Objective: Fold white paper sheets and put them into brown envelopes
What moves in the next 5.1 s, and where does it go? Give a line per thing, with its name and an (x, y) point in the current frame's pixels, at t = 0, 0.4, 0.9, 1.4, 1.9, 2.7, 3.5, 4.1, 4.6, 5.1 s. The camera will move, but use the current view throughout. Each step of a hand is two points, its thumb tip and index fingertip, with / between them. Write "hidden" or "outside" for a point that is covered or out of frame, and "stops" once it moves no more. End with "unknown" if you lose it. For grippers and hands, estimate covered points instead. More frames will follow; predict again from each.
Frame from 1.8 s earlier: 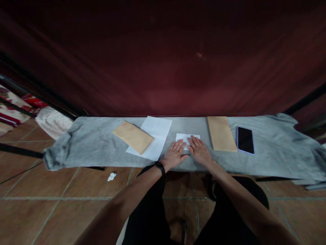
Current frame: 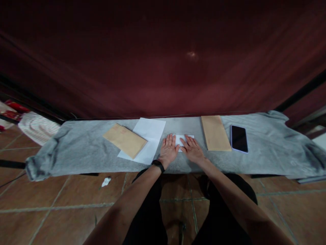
brown envelope: (125, 140) (125, 140) (125, 140) (125, 140) (123, 140) (123, 139) (117, 137) (127, 135) (135, 140) (135, 140)
stack of brown envelopes: (125, 142) (125, 142) (125, 142) (125, 142) (124, 141) (123, 140) (121, 138) (116, 138) stops
left hand: (178, 146)/(174, 137) (178, 146)/(174, 137) (177, 147)/(173, 138) (141, 153)/(138, 146) (125, 148)/(125, 147) (135, 152)/(136, 146) (126, 144)/(121, 149) (135, 142)/(136, 143) (177, 147)/(176, 139) (181, 145)/(176, 136)

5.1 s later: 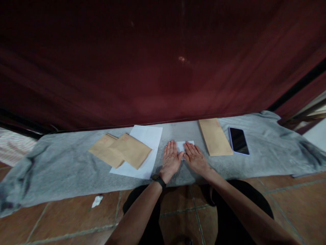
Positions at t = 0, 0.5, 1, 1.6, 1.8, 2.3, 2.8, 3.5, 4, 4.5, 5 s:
brown envelope: (131, 150) (131, 150) (131, 150) (131, 150) (131, 150) (131, 150) (131, 150) (131, 150) (131, 150) (130, 149) (151, 145)
left hand: (181, 153)/(175, 143) (180, 153)/(173, 142) (177, 153)/(173, 143) (181, 157)/(180, 147) (182, 160)/(184, 150) (183, 160)/(183, 151) (180, 160)/(178, 148) (180, 160)/(175, 148) (176, 159)/(173, 148) (149, 157)/(146, 153) (165, 157)/(166, 156)
right hand: (186, 156)/(184, 145) (192, 156)/(195, 145) (183, 158)/(184, 147) (188, 157)/(190, 146) (189, 157)/(191, 146) (185, 154)/(184, 144) (184, 153)/(183, 144) (192, 151)/(192, 142) (180, 155)/(179, 145) (181, 154)/(181, 145) (171, 152)/(168, 146)

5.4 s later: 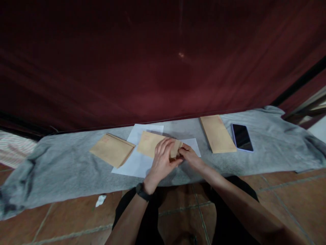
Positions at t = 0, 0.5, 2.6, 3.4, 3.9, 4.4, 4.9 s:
folded white paper: (190, 146) (190, 146) (190, 146) (186, 149) (186, 149) (191, 144) (193, 135)
brown envelope: (158, 146) (164, 151) (171, 158) (156, 150) (159, 152) (158, 151) (154, 146)
left hand: (179, 160)/(175, 145) (174, 166)/(173, 141) (176, 169)/(184, 150) (161, 160)/(158, 138) (163, 164)/(162, 140) (165, 162)/(163, 139) (161, 157)/(152, 134)

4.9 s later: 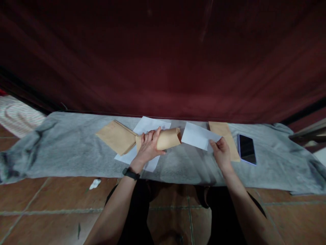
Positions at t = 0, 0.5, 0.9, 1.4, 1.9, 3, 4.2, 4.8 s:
folded white paper: (201, 137) (196, 143) (192, 143) (193, 145) (196, 146) (194, 146) (195, 146) (200, 142)
brown envelope: (159, 140) (160, 141) (164, 143) (169, 144) (173, 145) (176, 133) (175, 134) (177, 137)
left hand: (164, 153)/(160, 128) (163, 153)/(162, 129) (167, 154)/(168, 131) (171, 156)/(173, 133) (175, 158)/(179, 135) (178, 141)/(174, 142) (163, 133)/(167, 132) (159, 133)/(165, 130)
right hand: (211, 141)/(214, 142) (206, 143)/(208, 145) (201, 144)/(202, 146) (195, 145)/(195, 147) (196, 146)/(196, 147) (197, 145)/(193, 147) stops

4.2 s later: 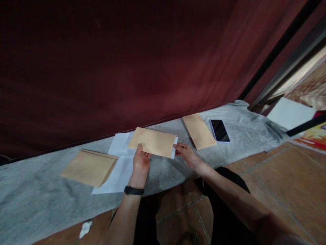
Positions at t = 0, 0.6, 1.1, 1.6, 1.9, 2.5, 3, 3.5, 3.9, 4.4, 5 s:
folded white paper: (175, 146) (178, 141) (179, 141) hidden hidden hidden hidden hidden hidden hidden hidden
brown envelope: (152, 142) (155, 144) (156, 143) (156, 143) (155, 143) (167, 142) (167, 147) stops
left hand: (141, 145)/(144, 143) (137, 147)/(142, 141) (151, 146)/(150, 142) (152, 146)/(150, 142) (152, 146)/(150, 143) (164, 149)/(159, 144) (164, 157)/(162, 146) (172, 145)/(170, 137) (173, 139)/(173, 131) (178, 157)/(178, 147) (179, 170)/(180, 163)
right hand: (173, 146)/(172, 149) (173, 147)/(172, 150) (174, 147)/(175, 151) (174, 147)/(175, 151) (175, 148)/(176, 152) (178, 148)/(180, 150) (175, 155)/(172, 147) (173, 159)/(171, 150) (176, 156)/(170, 150) (182, 150)/(176, 152) (176, 161)/(171, 155)

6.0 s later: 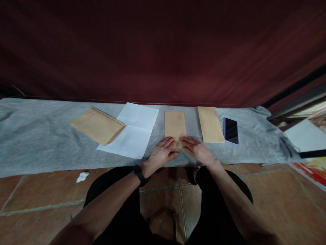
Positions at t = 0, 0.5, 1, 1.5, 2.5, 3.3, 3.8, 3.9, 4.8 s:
left hand: (177, 154)/(177, 143) (176, 151)/(176, 143) (172, 149)/(175, 146) (173, 151)/(175, 151) (173, 151)/(179, 145) (174, 150)/(179, 145) (174, 150)/(179, 145) (174, 150)/(180, 144) (179, 133)/(182, 127)
right hand: (184, 148)/(179, 141) (186, 149)/(179, 144) (185, 149)/(179, 143) (184, 149)/(179, 142) (177, 140)/(173, 132) (176, 126)/(178, 117) (179, 149)/(176, 138) (179, 153)/(177, 140) (180, 151)/(176, 143)

